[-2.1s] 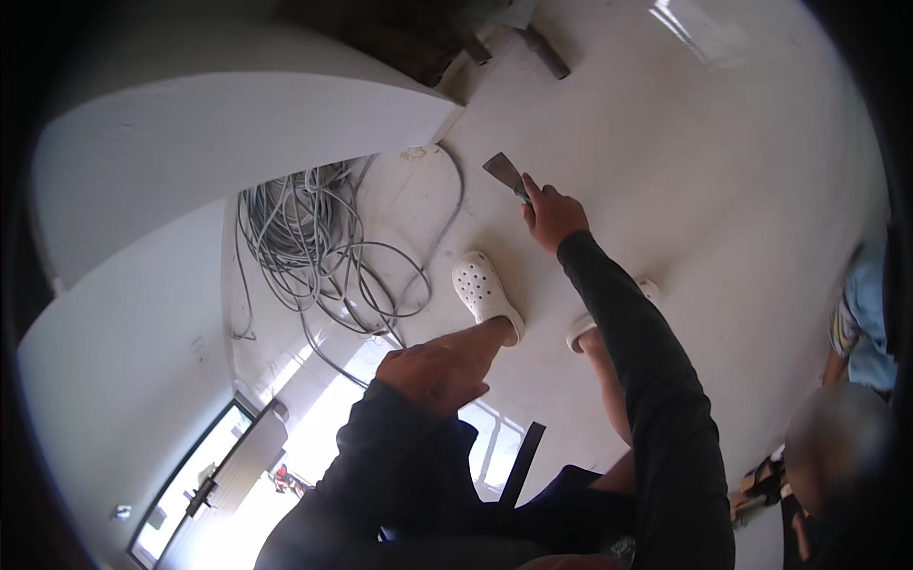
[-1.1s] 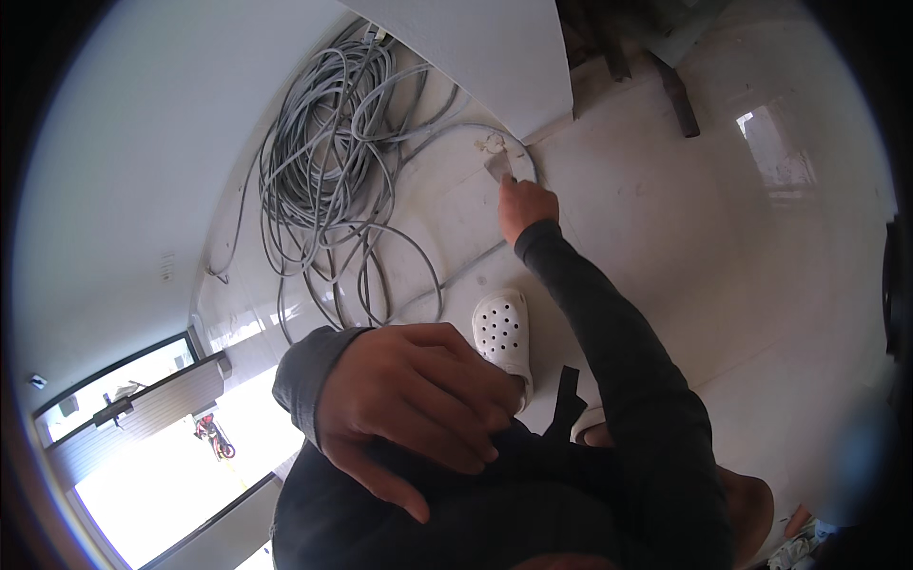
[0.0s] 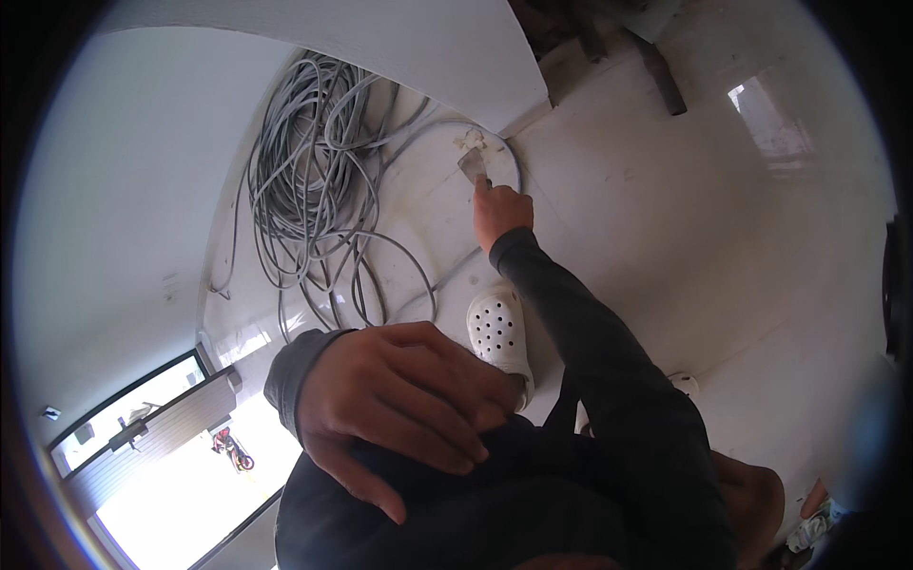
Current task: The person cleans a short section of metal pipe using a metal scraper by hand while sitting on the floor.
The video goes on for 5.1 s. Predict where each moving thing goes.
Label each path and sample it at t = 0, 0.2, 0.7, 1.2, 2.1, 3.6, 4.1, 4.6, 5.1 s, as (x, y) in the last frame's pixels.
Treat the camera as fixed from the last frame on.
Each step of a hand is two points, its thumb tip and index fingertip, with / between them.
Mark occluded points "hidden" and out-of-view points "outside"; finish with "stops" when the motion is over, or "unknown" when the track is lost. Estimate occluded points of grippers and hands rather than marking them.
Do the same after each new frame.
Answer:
metal scraper with green and black handle: (478, 172) (476, 172) (471, 172) (477, 177) (643, 232) outside outside (113, 437) hidden
left hand: (403, 512)/(454, 464) (397, 511)/(450, 464) (403, 504)/(454, 465) (352, 483)/(443, 430) (621, 232)/(619, 245) outside/(514, 569) outside (150, 445)/(173, 423) outside
right hand: (489, 198)/(488, 189) (485, 189)/(484, 184) (474, 189)/(478, 188) (466, 178)/(471, 173) (622, 342)/(653, 235) (598, 318)/(597, 305) (624, 335)/(629, 298) (638, 535)/(643, 523) outside

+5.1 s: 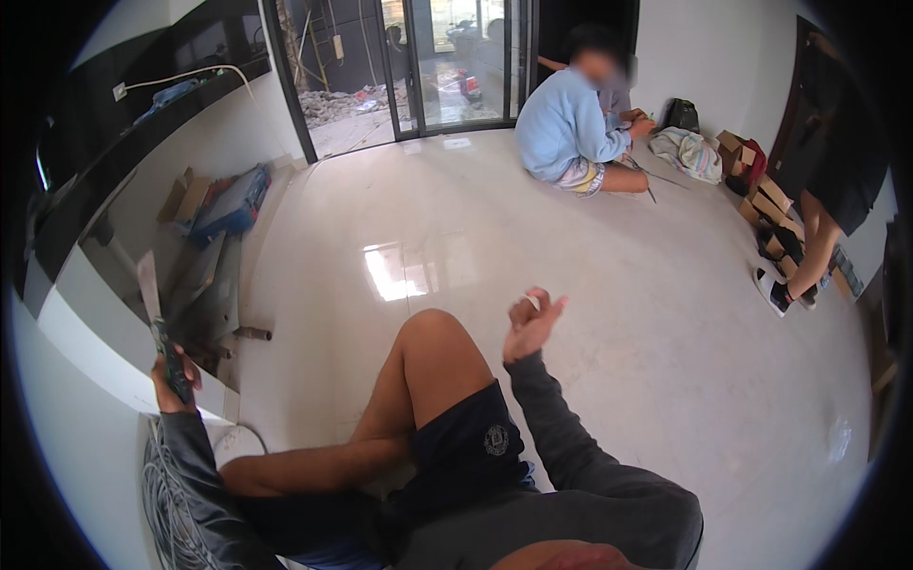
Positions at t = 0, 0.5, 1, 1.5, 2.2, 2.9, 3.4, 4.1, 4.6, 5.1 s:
metal scraper with green and black handle: (158, 328) (255, 335) (288, 360) (289, 359) (290, 371) (272, 391) (286, 343) (227, 427) stops
left hand: (157, 352)/(179, 348) (247, 337)/(267, 339) (284, 367)/(296, 366) (285, 368)/(300, 369) (286, 377)/(303, 371) (293, 379)/(310, 375) (301, 358)/(325, 350) (320, 343)/(328, 343) stops
right hand: (568, 298)/(531, 295) (293, 301)/(301, 280) (327, 316)/(342, 293) (310, 330)/(316, 307) (307, 338)/(317, 323) (295, 395)/(294, 385) (302, 351)/(298, 340) (235, 428)/(228, 419) stops

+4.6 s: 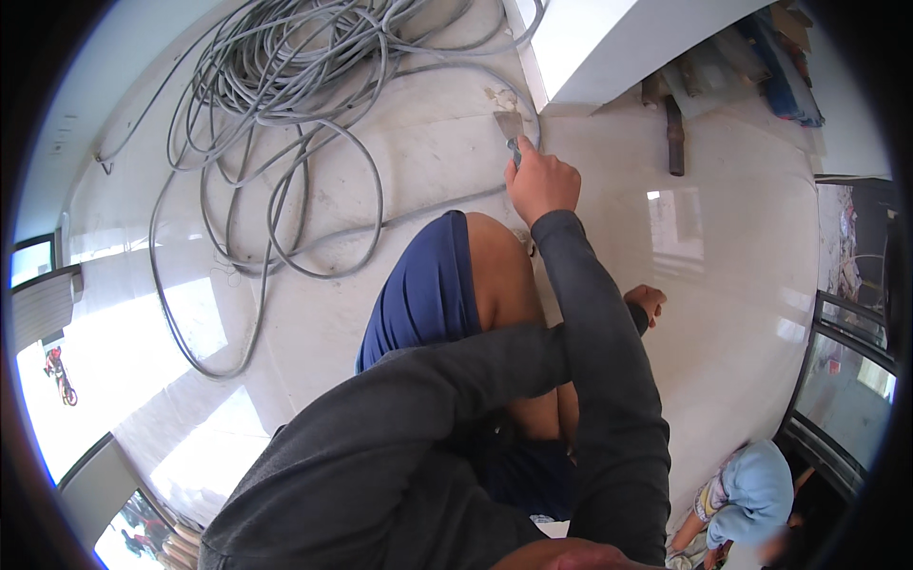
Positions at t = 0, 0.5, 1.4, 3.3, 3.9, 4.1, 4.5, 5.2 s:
metal scraper with green and black handle: (514, 141) (515, 135) (505, 129) (481, 124) (489, 116) (485, 130) (503, 119) (503, 116)
left hand: (665, 299)/(663, 304) (662, 293)/(661, 298) (667, 296)/(665, 301) (674, 316)/(668, 323) unknown
right hand: (518, 163)/(527, 142) (519, 156)/(528, 144) (508, 155)/(518, 135) (477, 148)/(490, 128) (486, 140)/(502, 128) (484, 145)/(499, 130) (494, 144)/(510, 134) (501, 137)/(517, 122)

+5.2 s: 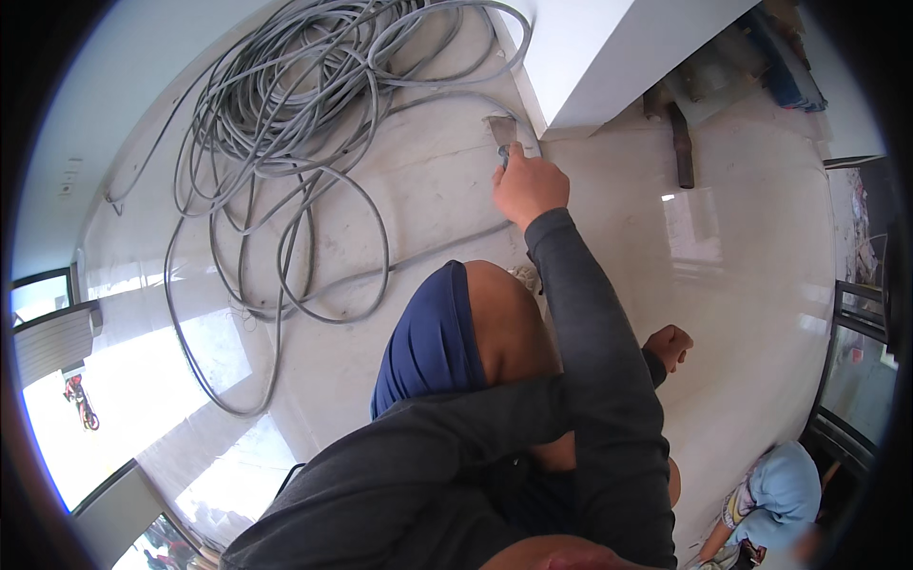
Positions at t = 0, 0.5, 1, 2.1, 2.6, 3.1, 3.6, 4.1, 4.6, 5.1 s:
metal scraper with green and black handle: (505, 147) (511, 156) (508, 162) (633, 254) (682, 365) (664, 341) (651, 339) (605, 286) (610, 304) (620, 308)
left hand: (690, 340)/(687, 347) (693, 354)/(688, 359) (689, 349)/(684, 352) (644, 375)/(642, 368) (628, 359)/(631, 354) (625, 303)/(621, 289) (612, 245)/(607, 243) (596, 203)/(600, 202) (582, 196)/(598, 202) (606, 209)/(612, 212)
right hand: (504, 170)/(520, 152) (510, 179)/(527, 169) (506, 184)/(523, 170) (614, 316)/(631, 296) (669, 383)/(671, 375) (648, 362)/(653, 352) (633, 365)/(645, 354) (622, 375)/(641, 360) (623, 383)/(640, 370) (629, 367)/(636, 356)

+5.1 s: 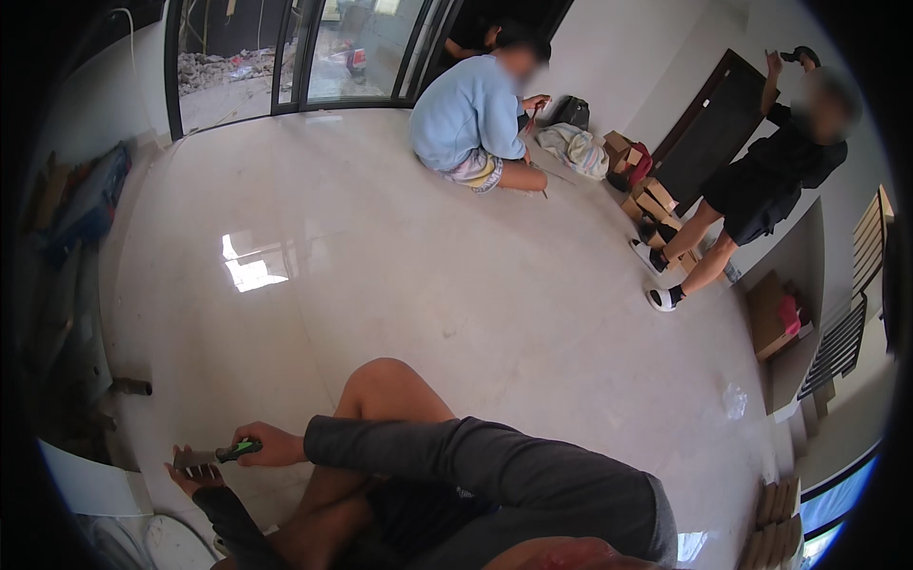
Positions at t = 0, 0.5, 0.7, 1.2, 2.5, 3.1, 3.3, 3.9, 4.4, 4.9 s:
metal scraper with green and black handle: (221, 455) (219, 450) (222, 438) (241, 416) (257, 426) (243, 477) (243, 476) (235, 467) (219, 460) (223, 419)
short rusty metal pipe: (128, 386) (128, 386) (128, 386) (128, 386) (128, 386) (122, 410) (124, 409) (124, 430) (157, 490) (178, 504)
left hand: (163, 464)/(172, 447) (164, 461)/(173, 445) (172, 456)/(176, 443) (141, 463)/(138, 459) (147, 383)/(153, 369) (135, 413)/(130, 418) (135, 414)/(130, 421) (128, 448)/(122, 458) (132, 472)/(121, 476) (168, 455)/(156, 456)
right hand: (244, 462)/(240, 450) (239, 454)/(234, 441) (238, 446)/(231, 430) (258, 424)/(253, 405) (277, 434)/(281, 431) (279, 492)/(265, 477) (280, 494)/(268, 478) (267, 481)/(252, 466) (228, 463)/(226, 447) (202, 372)/(208, 382)

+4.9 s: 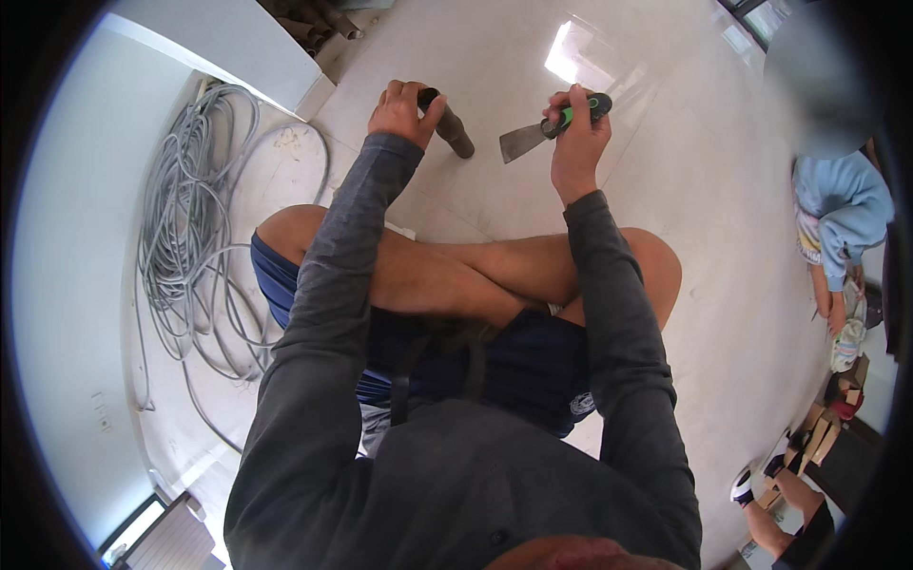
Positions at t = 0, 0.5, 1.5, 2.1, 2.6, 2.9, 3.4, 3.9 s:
metal scraper with green and black handle: (549, 128) (528, 110) (553, 113) (554, 112) (539, 129) (538, 119) (525, 137) (552, 111)
short rusty metal pipe: (447, 124) (467, 129) (468, 133) (462, 130) (467, 125) (467, 128) (459, 120) (461, 123)
left hand: (443, 97)/(424, 88) (482, 117)/(465, 98) (472, 124)/(481, 79) (470, 122)/(484, 95) (485, 122)/(488, 80) (484, 126)/(484, 81) (465, 124)/(481, 81) (465, 121)/(480, 81)
right hand: (580, 86)/(573, 97) (563, 64)/(557, 89) (580, 69)/(572, 94) (579, 69)/(572, 96) (559, 85)/(548, 107) (563, 78)/(549, 101) (557, 92)/(548, 113) (589, 77)/(577, 102)

